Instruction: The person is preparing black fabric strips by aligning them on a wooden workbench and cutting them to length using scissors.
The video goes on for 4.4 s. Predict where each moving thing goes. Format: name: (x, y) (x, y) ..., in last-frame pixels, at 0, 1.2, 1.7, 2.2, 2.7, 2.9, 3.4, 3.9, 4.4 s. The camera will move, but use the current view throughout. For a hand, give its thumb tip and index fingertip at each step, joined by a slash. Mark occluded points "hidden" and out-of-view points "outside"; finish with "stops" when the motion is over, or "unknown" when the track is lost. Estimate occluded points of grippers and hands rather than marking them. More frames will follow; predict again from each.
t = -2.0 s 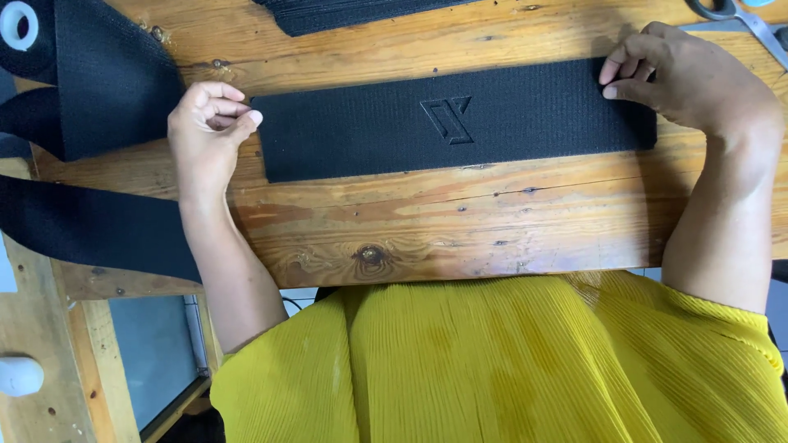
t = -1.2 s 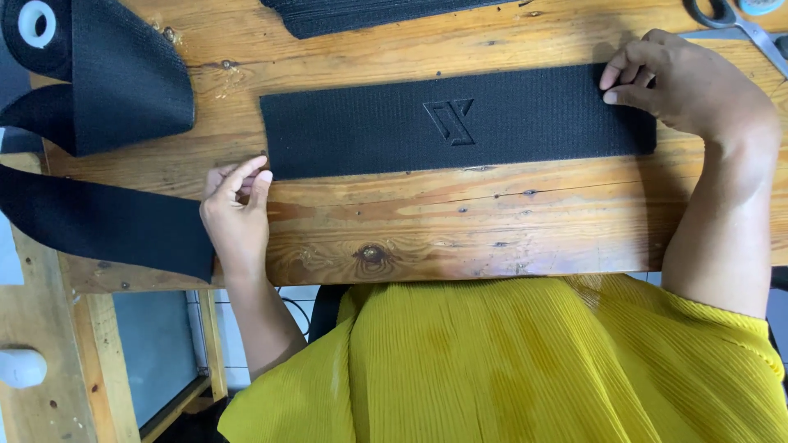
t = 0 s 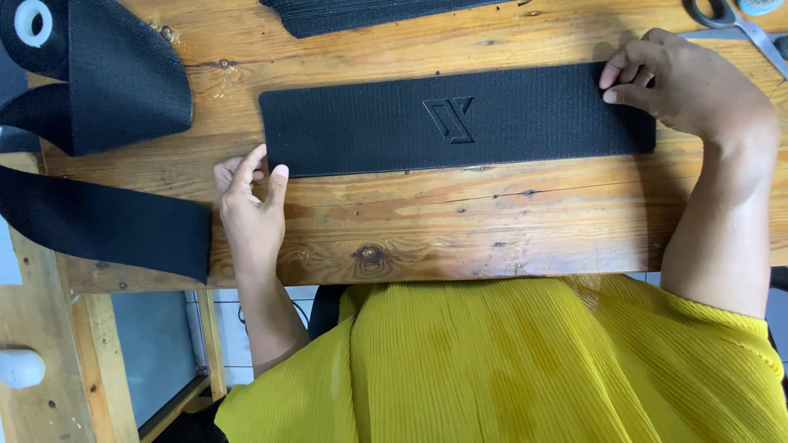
left hand: (281, 169)/(263, 148) (458, 167)/(452, 73) (496, 160)/(512, 93) (497, 162)/(512, 93) (495, 162)/(512, 94) (494, 162)/(512, 94) (491, 164)/(509, 94) (540, 172)/(546, 88) (595, 158)/(631, 98)
right hand: (612, 95)/(608, 86) (614, 99)/(605, 91) (632, 85)/(623, 84) (658, 73)/(667, 69) (648, 82)/(653, 61) (653, 81)/(647, 54) (646, 75)/(642, 54) (641, 82)/(640, 61) (639, 81)/(637, 58)

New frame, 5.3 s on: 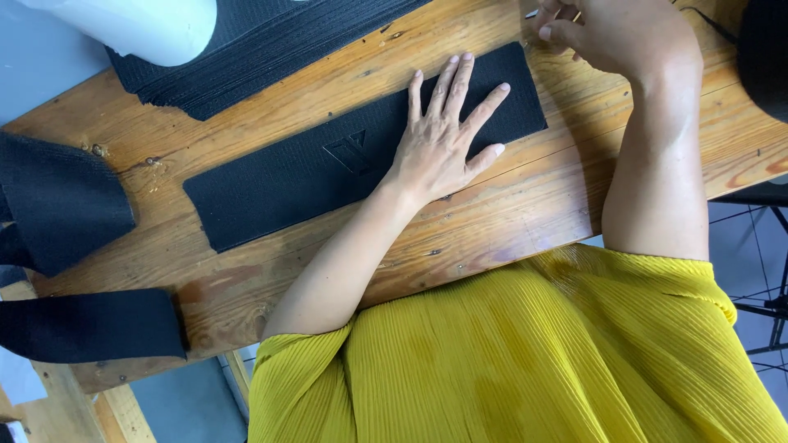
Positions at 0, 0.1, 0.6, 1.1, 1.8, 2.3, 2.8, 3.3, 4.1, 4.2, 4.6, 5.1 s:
left hand: (504, 145)/(506, 84) (504, 143)/(506, 84) (503, 142)/(513, 84) (504, 141)/(513, 84) (504, 142)/(512, 83) (505, 141)/(511, 84) (503, 142)/(511, 84) (506, 141)/(489, 82) (284, 237)/(248, 165) (255, 243)/(219, 180) (215, 239)/(197, 194) (200, 237)/(168, 189)
right hand: (555, 31)/(545, 41) (552, 35)/(544, 43) (541, 61)/(535, 62) (542, 54)/(537, 61) (542, 51)/(537, 53) (524, 52)/(538, 55) (506, 56)/(506, 45) (498, 71)/(494, 67) (501, 70)/(500, 64) stops

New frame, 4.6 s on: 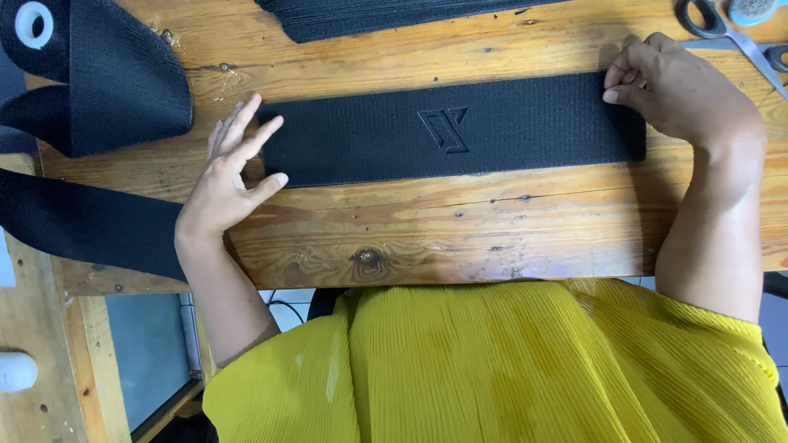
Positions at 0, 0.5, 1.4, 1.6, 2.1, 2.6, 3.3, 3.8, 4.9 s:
left hand: (284, 174)/(282, 121) (266, 167)/(251, 106) (259, 123)/(262, 97) (259, 130)/(260, 102) (269, 177)/(254, 98) (277, 193)/(271, 126) (278, 190)/(273, 127) (272, 185)/(248, 113) (259, 167)/(249, 125)
right hand: (612, 95)/(614, 88) (613, 94)/(614, 87) (610, 96)/(612, 89) (612, 96)/(614, 87) (612, 93)/(614, 88) (613, 94)/(615, 86) (586, 83)/(589, 55) (525, 141)/(499, 94) (524, 136)/(499, 90)

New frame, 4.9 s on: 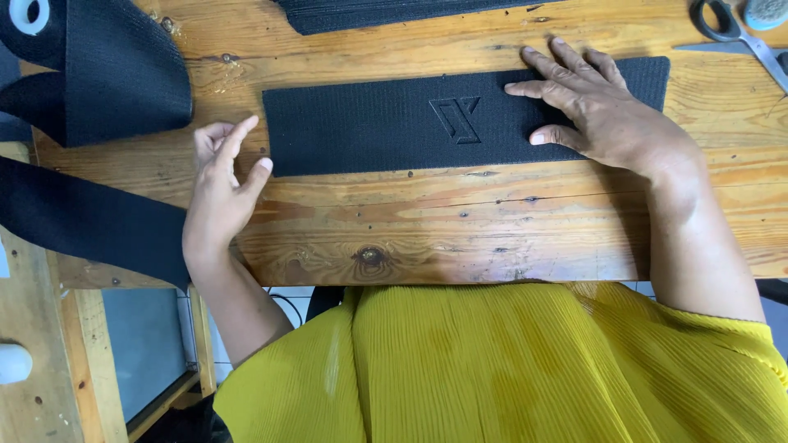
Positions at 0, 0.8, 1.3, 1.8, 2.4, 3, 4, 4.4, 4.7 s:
left hand: (264, 163)/(254, 120) (263, 108)/(261, 91) (259, 97)/(241, 72) (259, 96)/(248, 79) (269, 106)/(249, 78) (268, 106)/(255, 82) (264, 104)/(248, 73) (256, 97)/(236, 71) (254, 96)/(231, 74)
right hand: (535, 138)/(511, 90) (536, 137)/(512, 90) (536, 136)/(511, 90) (533, 134)/(511, 87) (533, 134)/(511, 86) (538, 133)/(520, 95) (538, 158)/(518, 93) stops

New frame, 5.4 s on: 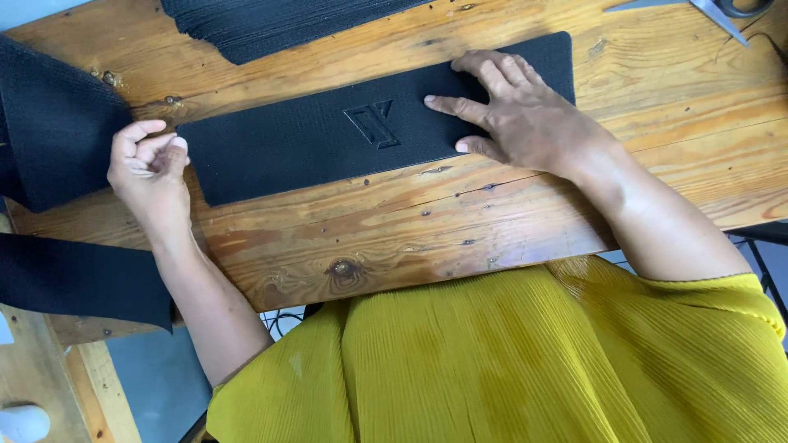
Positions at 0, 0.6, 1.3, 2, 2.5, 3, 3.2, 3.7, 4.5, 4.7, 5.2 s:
left hand: (180, 143)/(160, 124) (408, 134)/(406, 88) (448, 128)/(449, 87) (466, 168)/(451, 90) (461, 161)/(450, 89) (461, 160)/(451, 89) (454, 160)/(448, 88) (473, 152)/(459, 91) (550, 154)/(557, 63) (548, 149)/(556, 63) (545, 147)/(556, 64)
right hand: (456, 145)/(429, 99) (451, 154)/(425, 104) (569, 48)/(556, 42) (557, 68)/(548, 44) (560, 52)/(548, 44) (565, 51)/(546, 46) (562, 51)/(545, 40) (566, 51)/(550, 44) (571, 43)/(558, 49) stops

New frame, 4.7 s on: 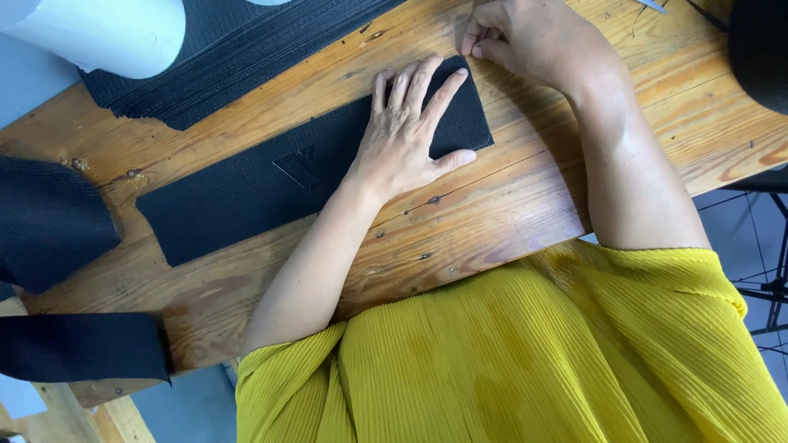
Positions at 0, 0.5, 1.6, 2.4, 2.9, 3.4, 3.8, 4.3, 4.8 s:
left hand: (476, 152)/(461, 70) (474, 150)/(462, 71) (427, 84)/(453, 57) (444, 95)/(447, 62) (415, 125)/(408, 62) (273, 184)/(248, 131) (293, 209)/(254, 129) (292, 205)/(252, 126) (275, 192)/(251, 126)
right hand: (480, 47)/(469, 53) (478, 47)/(468, 54) (477, 48)/(464, 48) (464, 65)/(462, 51) (462, 60)/(465, 46) (458, 76)/(454, 40) (456, 82)/(460, 44) (455, 88)/(457, 51) (452, 87)/(458, 51)

